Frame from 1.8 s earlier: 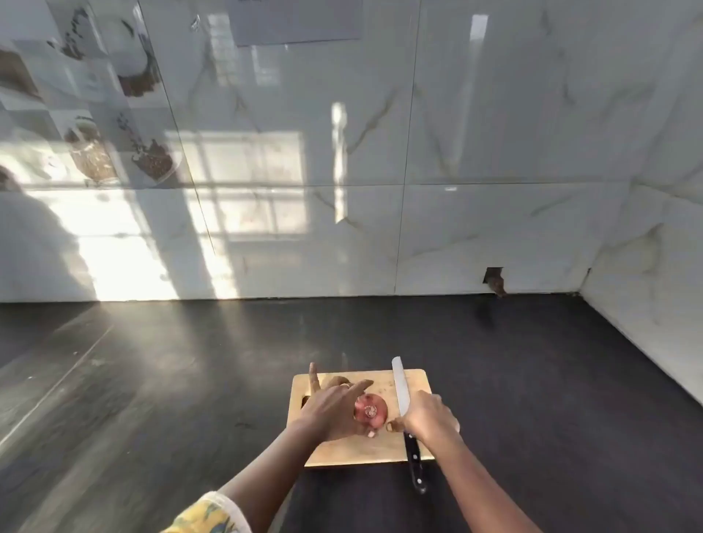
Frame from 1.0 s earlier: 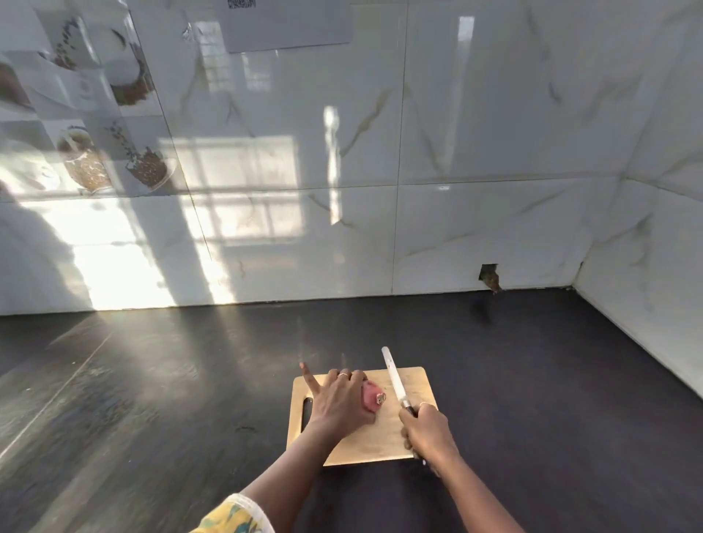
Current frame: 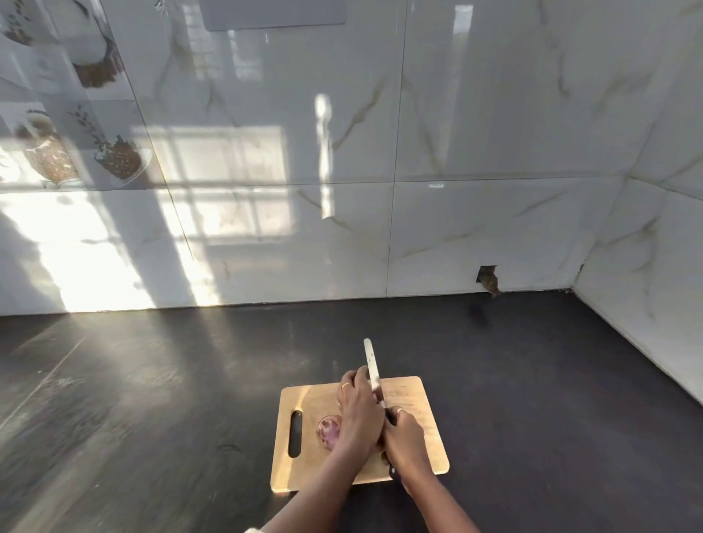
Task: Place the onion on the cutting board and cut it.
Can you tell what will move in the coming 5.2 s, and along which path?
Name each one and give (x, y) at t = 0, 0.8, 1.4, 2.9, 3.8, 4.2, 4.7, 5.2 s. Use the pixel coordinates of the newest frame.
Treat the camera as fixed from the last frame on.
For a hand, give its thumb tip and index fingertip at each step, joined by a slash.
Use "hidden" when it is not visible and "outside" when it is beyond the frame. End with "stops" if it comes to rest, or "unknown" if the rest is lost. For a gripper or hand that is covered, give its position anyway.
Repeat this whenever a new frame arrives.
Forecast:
left hand: (367, 395)/(368, 367) (368, 378)/(367, 370) (371, 378)/(369, 376) (371, 380)/(369, 376) (372, 379)/(367, 373) (360, 373)/(368, 371) (382, 381)/(376, 377) (359, 378)/(369, 381)
right hand: (380, 407)/(373, 426) (384, 414)/(383, 429) (389, 411)/(382, 410) (384, 393)/(379, 399) (378, 410)/(376, 418) (390, 415)/(390, 422) stops

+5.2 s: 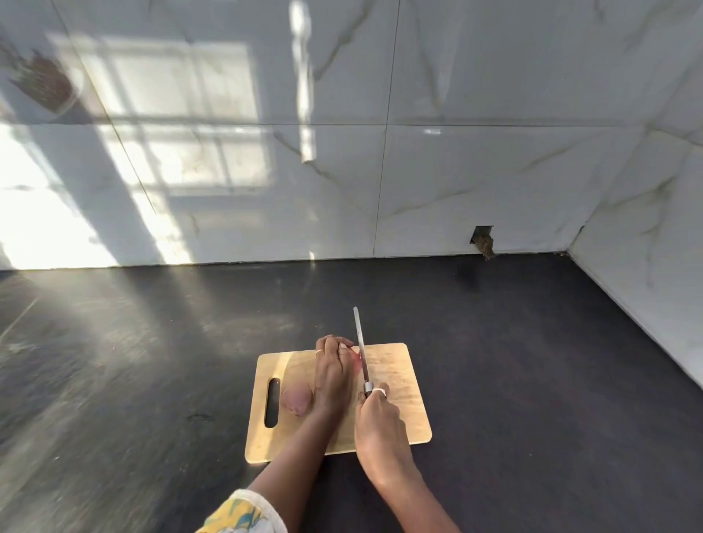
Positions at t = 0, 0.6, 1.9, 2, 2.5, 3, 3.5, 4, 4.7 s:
black-handled kitchen knife: (367, 378) (365, 371) (378, 372) (376, 374) (368, 372) (365, 373) (362, 357) (361, 358) (370, 368)
left hand: (341, 346)/(352, 349) (352, 346)/(351, 348) (365, 369)/(362, 351) (363, 365)/(362, 358) (358, 352)/(353, 350) (346, 346)/(351, 346) (344, 339)/(350, 346) (343, 338)/(348, 347) (351, 339)/(353, 348)
right hand: (375, 391)/(373, 389) (376, 385)/(368, 380) (371, 382)/(372, 392) (370, 382)/(371, 394) (370, 381)/(370, 386) (373, 384)/(366, 381) (370, 365)/(366, 361) (372, 367)/(366, 362) (381, 378)/(374, 374)

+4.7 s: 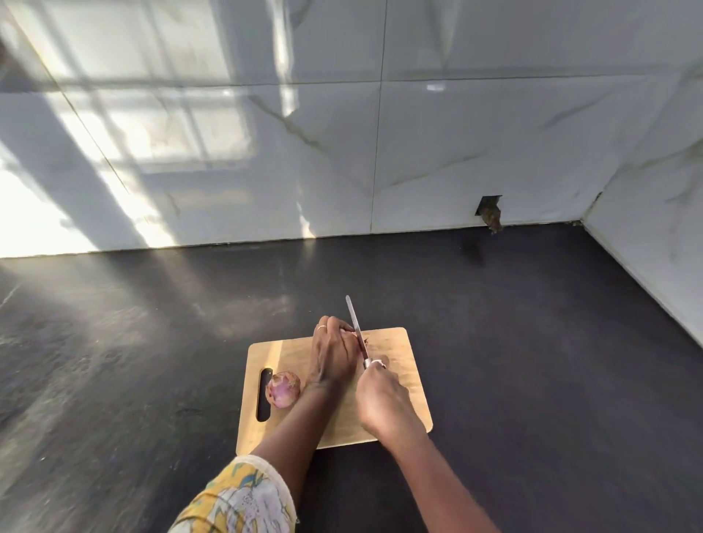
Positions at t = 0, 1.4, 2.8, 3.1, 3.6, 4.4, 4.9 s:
red onion: (351, 342) (356, 342) (352, 345) (352, 348) (341, 351) (341, 343) (333, 345)
black-handled kitchen knife: (366, 357) (370, 360) (365, 386) (368, 386) (365, 381) (357, 367) (365, 375)
left hand: (345, 327)/(348, 334) (348, 323)/(351, 331) (342, 325)/(347, 329) (359, 353)/(351, 337) (344, 346)/(342, 336) (341, 333)/(342, 332) (330, 335)/(335, 333)
right hand: (377, 369)/(370, 363) (379, 369)/(373, 374) (377, 396)/(370, 391) (373, 398)/(370, 396) (367, 392)/(365, 391) (370, 384)/(362, 374) (375, 385)/(368, 382)

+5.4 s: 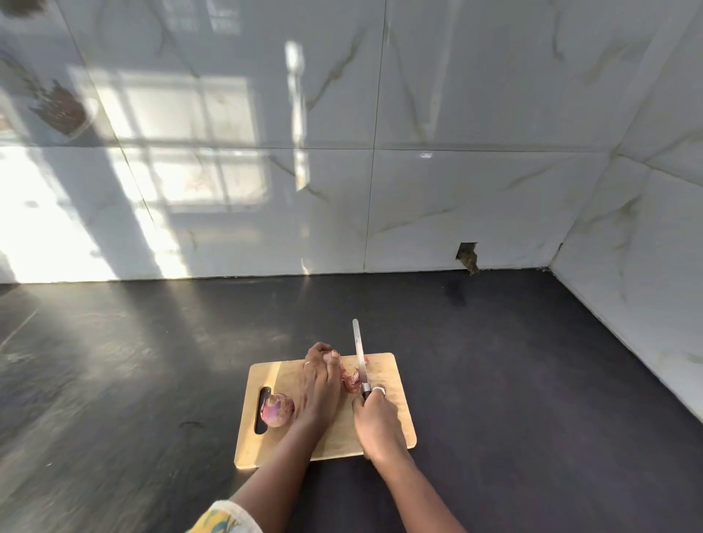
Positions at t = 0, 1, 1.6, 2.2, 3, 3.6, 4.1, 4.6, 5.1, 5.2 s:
red onion: (332, 360) (323, 359) (343, 388) (346, 380) (332, 386) (334, 380) (334, 373) (334, 371) stops
black-handled kitchen knife: (365, 381) (364, 375) (365, 374) (376, 379) (372, 373) (371, 399) (354, 396) (350, 391) (348, 383) (348, 382)
left hand: (332, 351)/(333, 349) (340, 362)/(327, 364) (335, 338)/(338, 326) (333, 363)/(346, 366) (329, 392)/(329, 357) (331, 385)/(329, 357) (334, 373)/(333, 353) (332, 357)/(336, 359) stops
right hand: (359, 391)/(362, 396) (345, 386)/(353, 399) (335, 396)/(349, 389) (342, 374)/(347, 382) (366, 387)/(366, 393) (377, 404)/(373, 400) (357, 399)/(350, 414) (353, 394)/(350, 393) (351, 384)/(349, 398) (352, 384)/(349, 398)

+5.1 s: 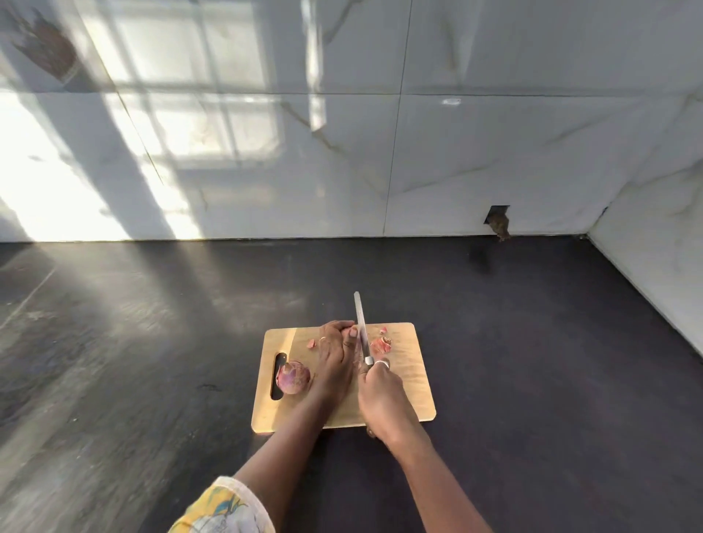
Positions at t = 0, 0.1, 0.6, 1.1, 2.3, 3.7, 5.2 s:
left hand: (352, 328)/(354, 329) (351, 329)/(352, 328) (353, 324)/(351, 328) (344, 324)/(346, 325) (342, 324)/(339, 326) (349, 325)/(350, 325) (362, 347)/(350, 323)
right hand: (370, 355)/(367, 368) (371, 356)/(367, 369) (361, 355)/(356, 362) (363, 366)/(360, 362) (364, 379)/(361, 365) (378, 384)/(368, 367) (384, 407)/(370, 387)

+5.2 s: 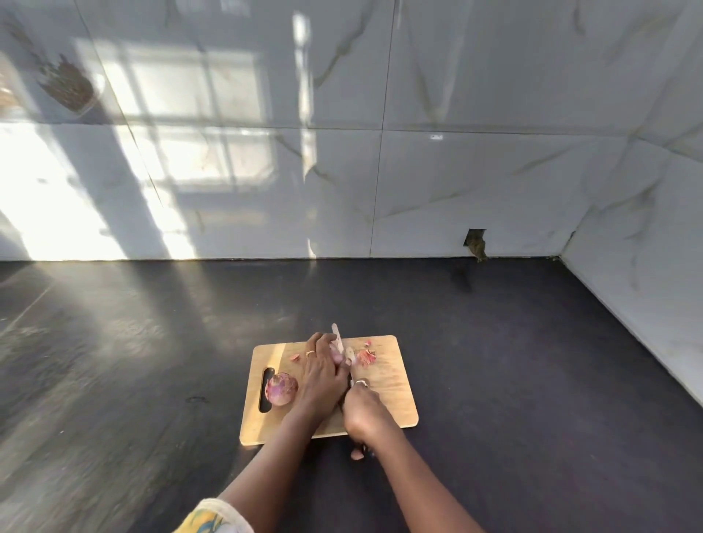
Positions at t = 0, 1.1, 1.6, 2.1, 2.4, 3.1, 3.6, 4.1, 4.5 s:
red onion: (335, 353) (334, 350) (335, 348) (332, 346) (336, 347) (336, 350) (338, 358) (340, 353) (324, 334)
black-handled kitchen knife: (350, 378) (349, 375) (355, 376) (344, 371) (347, 367) (348, 383) (371, 371) (374, 386) (370, 396)
left hand: (346, 358)/(336, 337) (337, 349)/(329, 329) (333, 338)/(336, 335) (330, 334)/(327, 325) (331, 331)/(325, 321) (327, 328)/(321, 320) (328, 336)/(329, 337) (355, 349)/(330, 335) (341, 326)/(313, 308)
right hand: (367, 415)/(354, 397) (359, 393)/(347, 391) (358, 390)/(353, 390) (350, 384)/(340, 387) (353, 382)/(344, 381) (359, 409)/(348, 405) (364, 378)/(366, 385) (383, 399)/(380, 398) (379, 410)/(379, 398)

